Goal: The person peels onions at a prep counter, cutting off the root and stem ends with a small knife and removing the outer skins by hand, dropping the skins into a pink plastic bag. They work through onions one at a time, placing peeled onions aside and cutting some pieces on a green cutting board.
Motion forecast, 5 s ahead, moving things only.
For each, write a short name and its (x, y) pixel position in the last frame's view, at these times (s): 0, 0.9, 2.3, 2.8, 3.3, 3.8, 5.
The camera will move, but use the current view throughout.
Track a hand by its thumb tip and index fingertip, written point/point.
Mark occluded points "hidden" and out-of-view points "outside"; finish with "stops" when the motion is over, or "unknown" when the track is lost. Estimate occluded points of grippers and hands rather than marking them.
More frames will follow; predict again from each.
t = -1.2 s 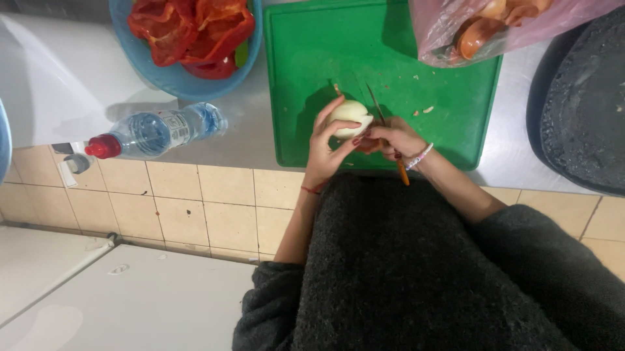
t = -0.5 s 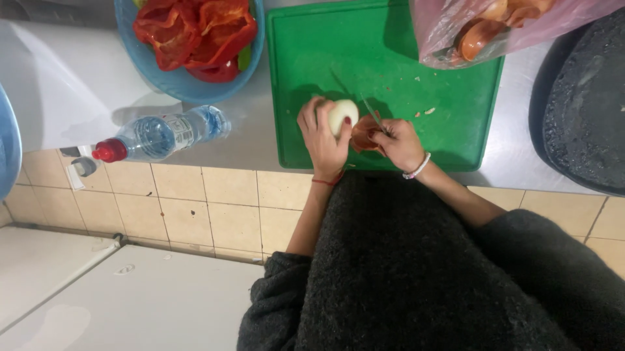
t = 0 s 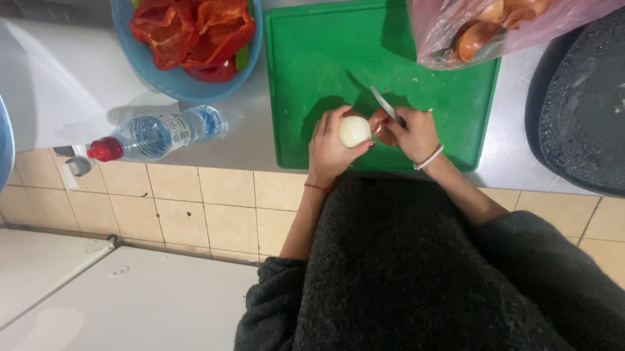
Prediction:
white onion: (353, 132) (349, 125) (348, 118) (355, 119) (362, 121) (357, 114) (319, 128)
small knife with orange handle: (390, 110) (359, 104) (421, 101) (385, 130) (370, 105) (379, 118) (345, 130)
brown onion skins: (382, 127) (406, 108) stops
left hand: (370, 141)/(349, 106) (363, 141)/(338, 101) (362, 133)/(338, 93) (369, 131)/(343, 100) (373, 132)/(359, 97) (371, 125)/(349, 92) (321, 122)/(304, 110)
right hand: (389, 122)/(389, 117) (365, 105)/(367, 104) (417, 118)/(427, 119) (401, 151)/(399, 142) (394, 132)/(391, 121) (391, 142)/(391, 129) (358, 147)/(355, 147)

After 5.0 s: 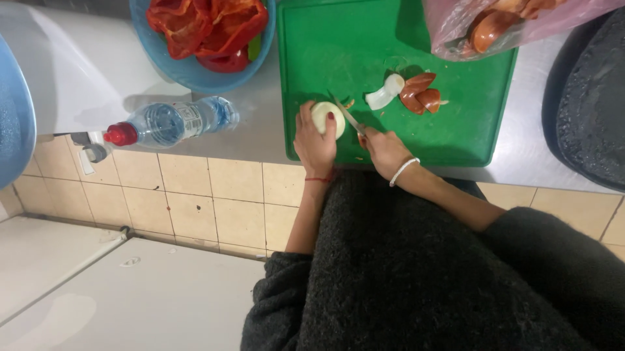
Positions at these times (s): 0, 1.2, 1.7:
white onion: (328, 120) (304, 115) (321, 90)
small knife with orange handle: (353, 123) (380, 127) (460, 80)
left hand: (331, 114)/(313, 102) (298, 112)/(290, 100) (321, 84)/(308, 64)
right hand: (367, 140)/(364, 141) (384, 142)/(384, 138) (464, 94)/(470, 60)

